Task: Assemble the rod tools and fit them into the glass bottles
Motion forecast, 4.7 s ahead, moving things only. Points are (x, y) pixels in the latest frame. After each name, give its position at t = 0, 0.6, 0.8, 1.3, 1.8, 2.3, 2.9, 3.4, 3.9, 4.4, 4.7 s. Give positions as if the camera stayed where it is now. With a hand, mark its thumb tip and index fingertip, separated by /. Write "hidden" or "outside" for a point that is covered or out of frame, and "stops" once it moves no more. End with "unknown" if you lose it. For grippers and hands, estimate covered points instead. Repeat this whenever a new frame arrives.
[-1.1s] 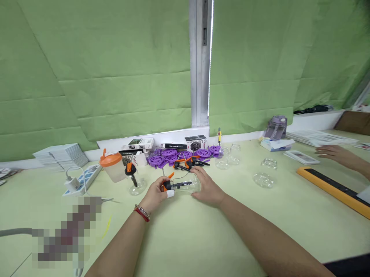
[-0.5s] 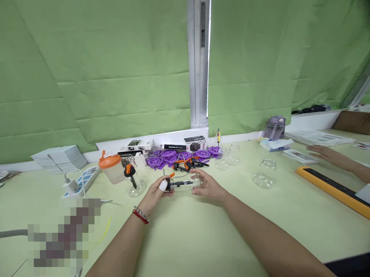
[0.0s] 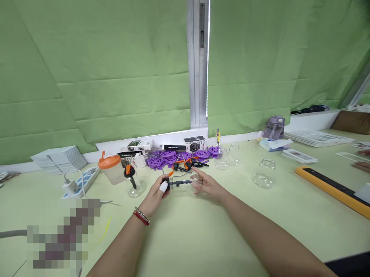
right hand: (194, 186)/(192, 167) (194, 180)/(191, 172) (196, 176)/(190, 173) (196, 174)/(190, 178) (195, 176)/(189, 183) (195, 176)/(189, 177) (195, 177)/(189, 177) (196, 174)/(189, 182) (196, 176)/(189, 181) (196, 175)/(190, 184) (195, 187)/(192, 169)

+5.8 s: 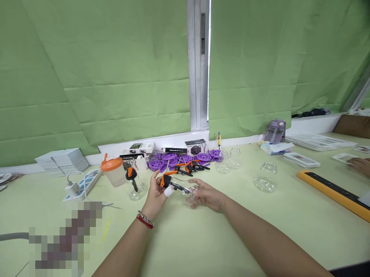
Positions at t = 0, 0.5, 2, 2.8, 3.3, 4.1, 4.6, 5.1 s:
black and orange rod tool: (171, 184) (180, 188) (151, 169) stops
clear glass bottle: (185, 192) (182, 203) (155, 180) stops
black and orange rod tool: (182, 171) (182, 171) (181, 171) (178, 176) (173, 191) (170, 191) (169, 186) (174, 191)
clear glass bottle: (266, 178) (266, 178) (266, 178) (266, 178) (266, 178) (217, 172) (194, 186) (188, 192)
left hand: (172, 186)/(162, 171) (186, 200)/(180, 181) (158, 182)/(148, 169) (168, 182)/(165, 178) (173, 183)/(170, 185) (170, 183)/(168, 184) (162, 179)/(164, 181) (167, 180)/(170, 183)
right hand: (193, 193)/(188, 182) (188, 219)/(184, 198) (190, 180)/(187, 178) (190, 179)/(187, 177) (229, 162)/(254, 151) (216, 182)/(222, 167) (209, 196)/(198, 177) (199, 203)/(190, 183)

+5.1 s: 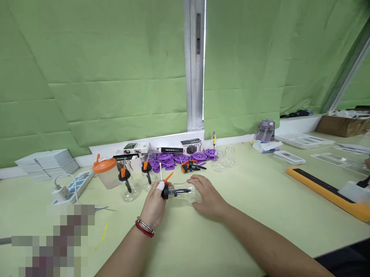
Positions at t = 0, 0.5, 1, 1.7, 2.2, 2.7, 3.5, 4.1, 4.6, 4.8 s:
left hand: (165, 181)/(168, 183) (174, 185)/(174, 191) (171, 185)/(172, 193) (171, 184)/(172, 191) (170, 184)/(172, 191) (169, 183)/(172, 191) (167, 182)/(170, 189) stops
right hand: (196, 202)/(187, 183) (203, 199)/(189, 182) (197, 207)/(193, 180) (199, 197)/(193, 176) (200, 180)/(192, 182) (198, 182)/(190, 187) (198, 199)/(194, 177) (196, 197)/(192, 178) (197, 198)/(192, 175) (197, 186)/(189, 190)

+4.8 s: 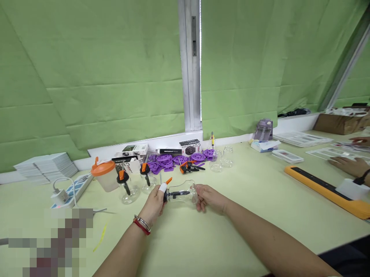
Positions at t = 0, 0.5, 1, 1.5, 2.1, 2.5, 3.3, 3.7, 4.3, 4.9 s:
black and orange rod tool: (171, 194) (171, 194) (170, 193) (171, 193) (172, 193) (173, 195) (174, 196) (172, 184) (143, 185) (137, 182)
clear glass bottle: (184, 193) (184, 192) (183, 192) (183, 193) (184, 192) (185, 193) (187, 194) (186, 192) (148, 198) (143, 197)
left hand: (165, 183)/(167, 191) (165, 183)/(167, 191) (163, 182)/(167, 191) (165, 183)/(168, 192) (166, 183)/(168, 193) (167, 183)/(171, 192) (168, 186)/(170, 193) (172, 188)/(171, 182) (151, 190)/(144, 180) (146, 185)/(137, 186)
right hand: (195, 187)/(188, 191) (195, 184)/(187, 184) (193, 186)/(189, 180) (192, 187)/(187, 182) (192, 188)/(189, 176) (193, 184)/(188, 181) (194, 182)/(189, 187) (194, 184)/(186, 188) (186, 205)/(180, 195) (187, 207)/(180, 198)

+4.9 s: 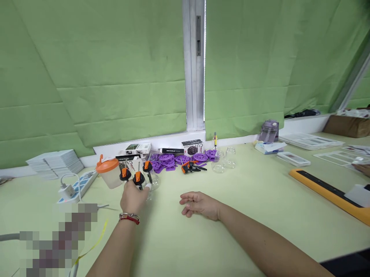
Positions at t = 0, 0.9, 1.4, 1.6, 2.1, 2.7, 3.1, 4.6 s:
clear glass bottle: (144, 195) (139, 189) stops
black and orange rod tool: (189, 168) (189, 168) (189, 168) (189, 168) (190, 166) (190, 170) (187, 179) (174, 188)
clear glass bottle: (219, 162) (219, 162) (216, 160) (216, 159) (217, 162) (215, 162) (211, 168) (188, 189)
left hand: (147, 184)/(139, 184) (142, 182)/(128, 182) (168, 190)/(164, 186) (174, 193)/(174, 184) (185, 178)/(186, 165) (186, 176)/(188, 170) (184, 184)/(186, 176) (173, 196)/(172, 181)
right hand: (186, 206)/(180, 198) (206, 177)/(211, 170) (211, 167)/(223, 160) (212, 167)/(222, 161) (212, 170)/(222, 164) (211, 170)/(221, 163) (211, 176)/(215, 162) (195, 200)/(192, 181)

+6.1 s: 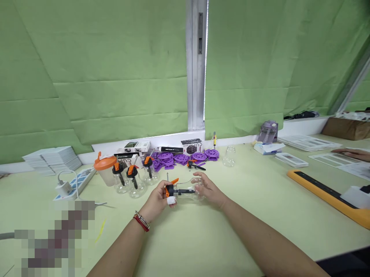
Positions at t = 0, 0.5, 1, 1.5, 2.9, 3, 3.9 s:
right hand: (196, 185)/(194, 175) (198, 193)/(193, 176) (200, 176)/(191, 184) (196, 189)/(191, 178) (196, 180)/(191, 180) (198, 178)/(190, 182) (197, 180)/(190, 177)

